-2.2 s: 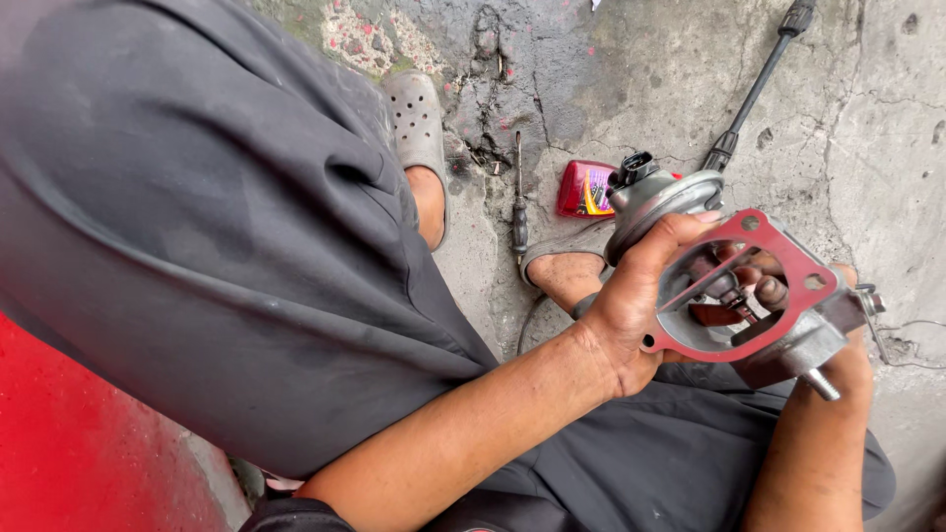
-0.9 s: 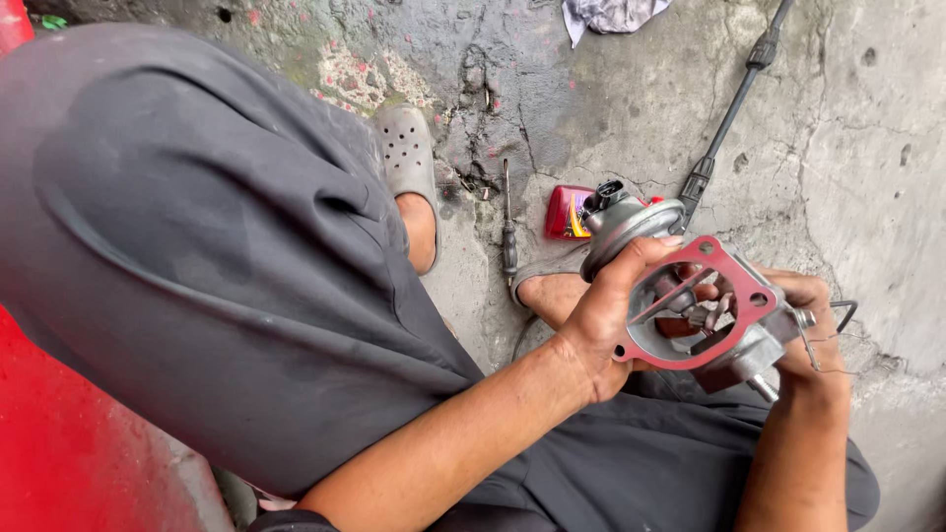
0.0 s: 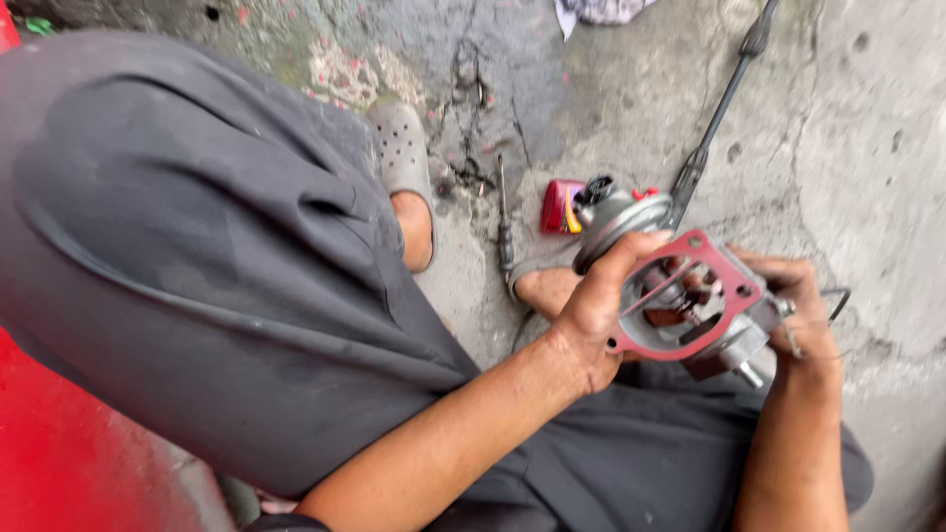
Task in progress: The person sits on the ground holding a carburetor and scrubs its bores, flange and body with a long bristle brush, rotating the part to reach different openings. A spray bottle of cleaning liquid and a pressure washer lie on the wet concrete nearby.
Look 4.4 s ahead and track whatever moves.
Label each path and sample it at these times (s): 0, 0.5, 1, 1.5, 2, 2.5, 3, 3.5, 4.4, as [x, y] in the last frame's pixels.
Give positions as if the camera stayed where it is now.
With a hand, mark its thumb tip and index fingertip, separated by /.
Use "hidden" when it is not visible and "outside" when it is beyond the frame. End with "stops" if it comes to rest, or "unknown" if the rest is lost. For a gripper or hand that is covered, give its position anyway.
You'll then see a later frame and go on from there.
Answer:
silver metal carburetor: [680, 287] [670, 284] [669, 278] [659, 272] [629, 248] [634, 248] [633, 249] [620, 241] [619, 240]
pink toothbrush: [707, 306] [698, 294] [700, 295] [734, 298] [775, 303] [712, 280] [715, 276] [687, 278] [673, 287]
left hand: [649, 241]/[687, 265] [646, 236]/[689, 257] [641, 229]/[685, 250] [640, 224]/[677, 237] [605, 207]/[641, 214] [640, 226]/[636, 216] [638, 220]/[645, 222] [615, 209]/[633, 211] [613, 203]/[638, 204]
right hand: [731, 307]/[738, 281] [718, 293]/[720, 284] [716, 282]/[726, 278] [721, 292]/[719, 264] [822, 321]/[820, 312] [789, 304]/[808, 299] [794, 303]/[811, 295] [760, 309]/[757, 304] [751, 318]/[747, 311]

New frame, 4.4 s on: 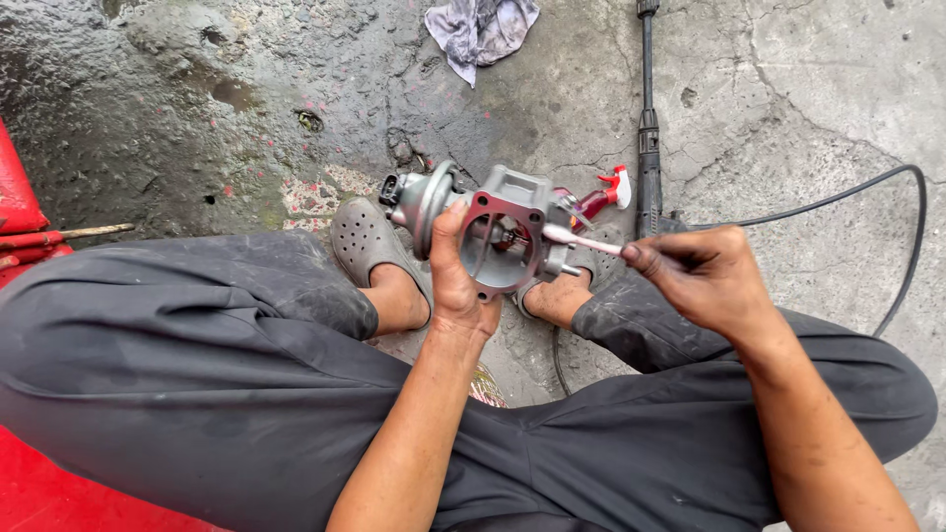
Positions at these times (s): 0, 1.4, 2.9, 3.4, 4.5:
silver metal carburetor: [485, 229] [491, 225] [473, 197] [474, 196] [440, 200]
pink toothbrush: [603, 247] [704, 240] [538, 238] stops
red spray bottle: [587, 207] [587, 207] [580, 185] [583, 175] [559, 279]
left hand: [456, 203]/[489, 194] [459, 202]/[495, 197] [458, 176]/[466, 166] [442, 171]/[472, 166] [418, 185]/[428, 173]
right hand: [634, 244]/[635, 239] [724, 247]/[714, 253] [590, 158]/[611, 186] [585, 147]/[612, 168] [520, 293]/[532, 272]

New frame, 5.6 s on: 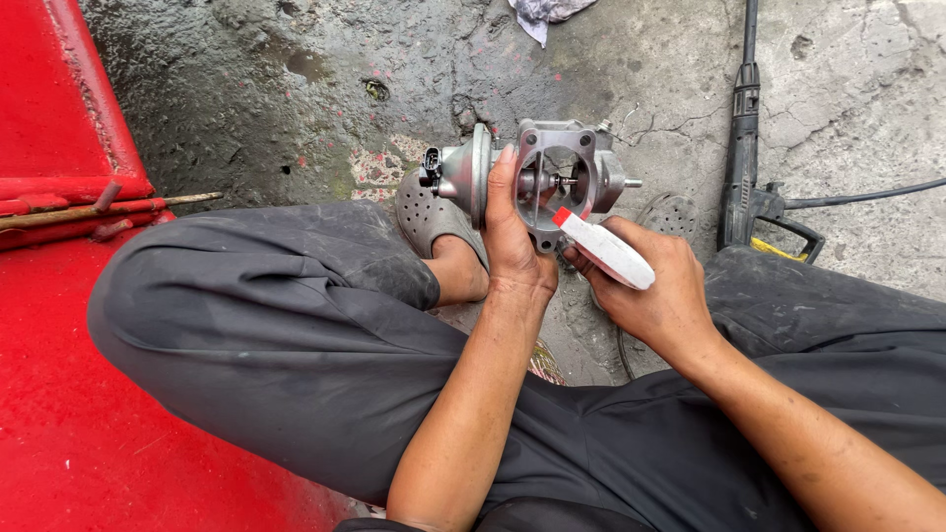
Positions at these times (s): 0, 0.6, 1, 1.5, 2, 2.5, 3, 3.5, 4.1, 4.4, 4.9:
silver metal carburetor: [532, 177] [527, 171] [554, 160] [513, 184] [513, 172] [537, 167] [532, 161] [518, 174] stops
pink toothbrush: [613, 214] [613, 214] [613, 214] [613, 214] [613, 214] [613, 214] [613, 214] [613, 214] [655, 238] [660, 240] [684, 229]
red spray bottle: [603, 254] [584, 261] [600, 242] [656, 245] [619, 241] [609, 247] [653, 222] [676, 182] [665, 188] stops
left hand: [505, 152]/[532, 145] [495, 134]/[535, 118] [520, 118]/[564, 108] [491, 142]/[493, 134] [555, 126]/[493, 114] [577, 134]/[527, 121] [556, 149]/[482, 129] [531, 160]/[482, 142] [531, 154]/[478, 134] [523, 152]/[473, 133] [527, 146]/[483, 128]
right hand: [540, 231]/[563, 216] [573, 238]/[584, 213] [598, 188]/[617, 160] [584, 213]/[588, 199] [554, 190]/[589, 150] [589, 209]/[614, 198] [694, 161]/[695, 131] [785, 97]/[748, 132] [619, 240]/[636, 219] [624, 255]/[631, 233] [632, 234]/[640, 222]

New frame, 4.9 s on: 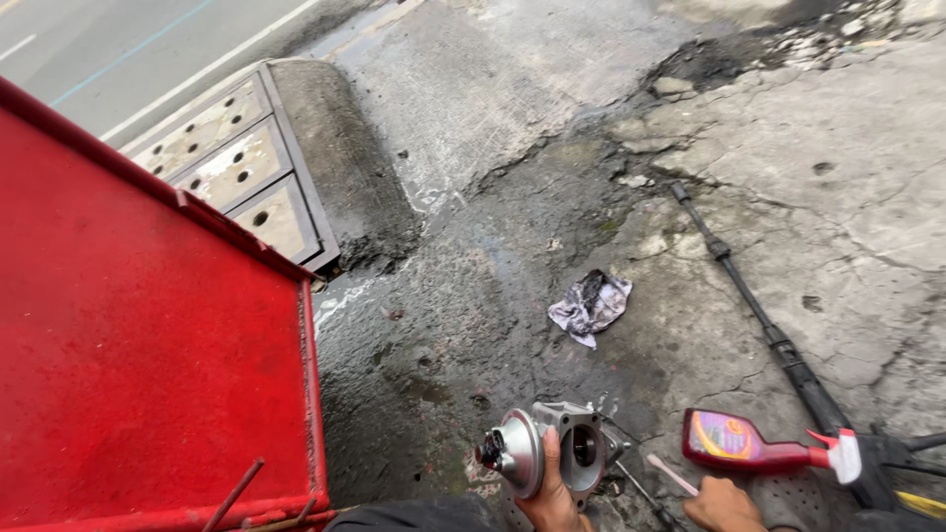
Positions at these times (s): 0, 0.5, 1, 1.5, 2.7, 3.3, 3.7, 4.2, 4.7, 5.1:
silver metal carburetor: [550, 449] [556, 457] [556, 459] [560, 457] [569, 456] [581, 455] [582, 459] [610, 479] [638, 486] [585, 455]
pink toothbrush: [680, 480] [662, 345] [692, 385] [694, 434] [647, 482] [639, 473] [643, 458] [679, 464] [711, 447] [693, 465]
left hand: [551, 434]/[525, 426] [556, 444]/[532, 431] [553, 441]/[532, 433] [549, 445]/[538, 433] [574, 449]/[560, 436] [585, 450]/[570, 438] [576, 449]/[564, 431] [589, 454]/[617, 454] [606, 462]/[643, 469] [560, 446]/[583, 436]
right hand: [682, 494]/[693, 482] [661, 366]/[671, 363] [705, 415]/[714, 404] [708, 454]/[703, 431] [674, 511]/[667, 485] [666, 465]/[635, 451] [668, 454]/[659, 440] [682, 467]/[665, 446] [673, 437]/[648, 419] [703, 465]/[669, 434]

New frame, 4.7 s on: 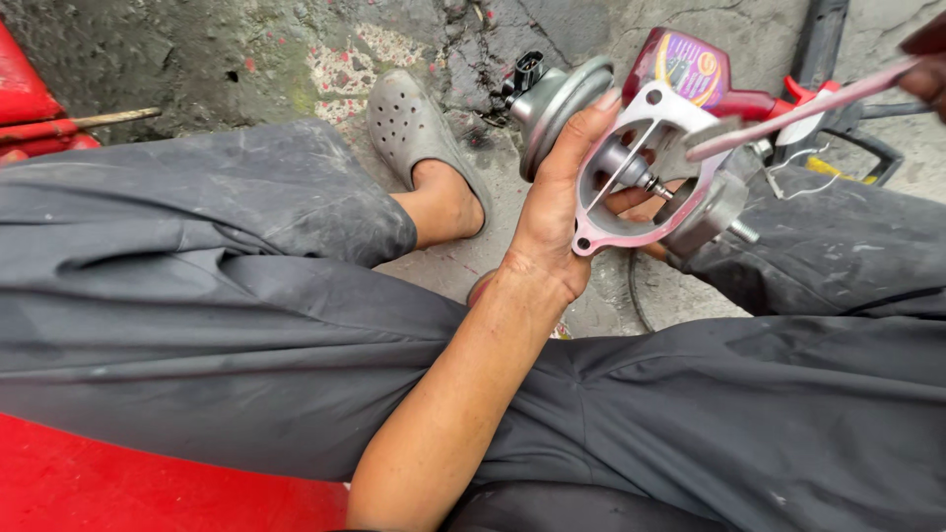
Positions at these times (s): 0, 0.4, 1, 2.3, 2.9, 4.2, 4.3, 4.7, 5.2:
silver metal carburetor: [633, 163] [552, 95] [466, 74] [495, 74] [491, 71] [488, 73] [498, 72] [491, 80] [504, 76]
pink toothbrush: [806, 109] [767, 136] [578, 137] [592, 126] [589, 128] [583, 133] [584, 130] [572, 127] [580, 134]
left hand: [595, 115]/[647, 132] [505, 69]/[559, 50] [409, 74]/[482, 7] [470, 66]/[502, 26] [465, 62]/[491, 29] [471, 65]/[501, 24] [478, 62]/[491, 30] [471, 71]/[493, 44] [483, 68]/[492, 52]
right hand: [817, 87]/[776, 29] [898, 170]/[865, 79] [621, 252]/[620, 182] [614, 211]/[610, 156] [608, 213]/[606, 158] [599, 230]/[602, 160] [601, 233]/[608, 162] [587, 240]/[596, 171] [598, 241]/[608, 174]

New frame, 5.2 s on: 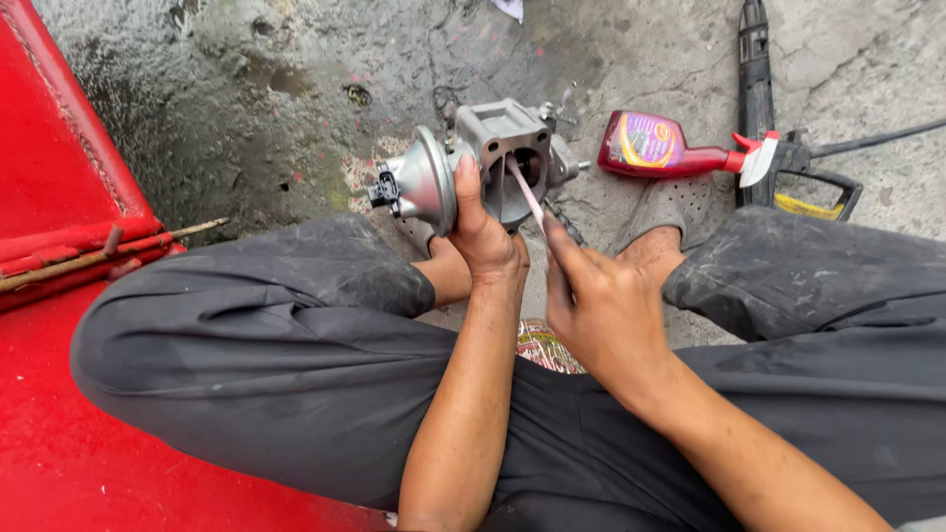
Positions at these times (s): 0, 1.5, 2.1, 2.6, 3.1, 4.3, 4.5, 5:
silver metal carburetor: [480, 166] [491, 168] [493, 165] [496, 169] [502, 164] [491, 164] [492, 167] [501, 168]
pink toothbrush: [529, 197] [551, 200] [592, 219] [560, 200] [564, 194] [555, 192] [558, 201] [564, 199]
left hand: [464, 162]/[471, 151] [472, 164]/[490, 141] [463, 175]/[490, 134] [473, 184]/[469, 128] [493, 174]/[477, 128] [497, 162]/[474, 144] [504, 166]/[467, 148] [515, 166]/[484, 146]
right hand: [556, 268]/[552, 220] [570, 260]/[567, 211] [627, 304]/[623, 253] [593, 287]/[577, 225] [588, 262]/[571, 200] [578, 273]/[570, 217] stops

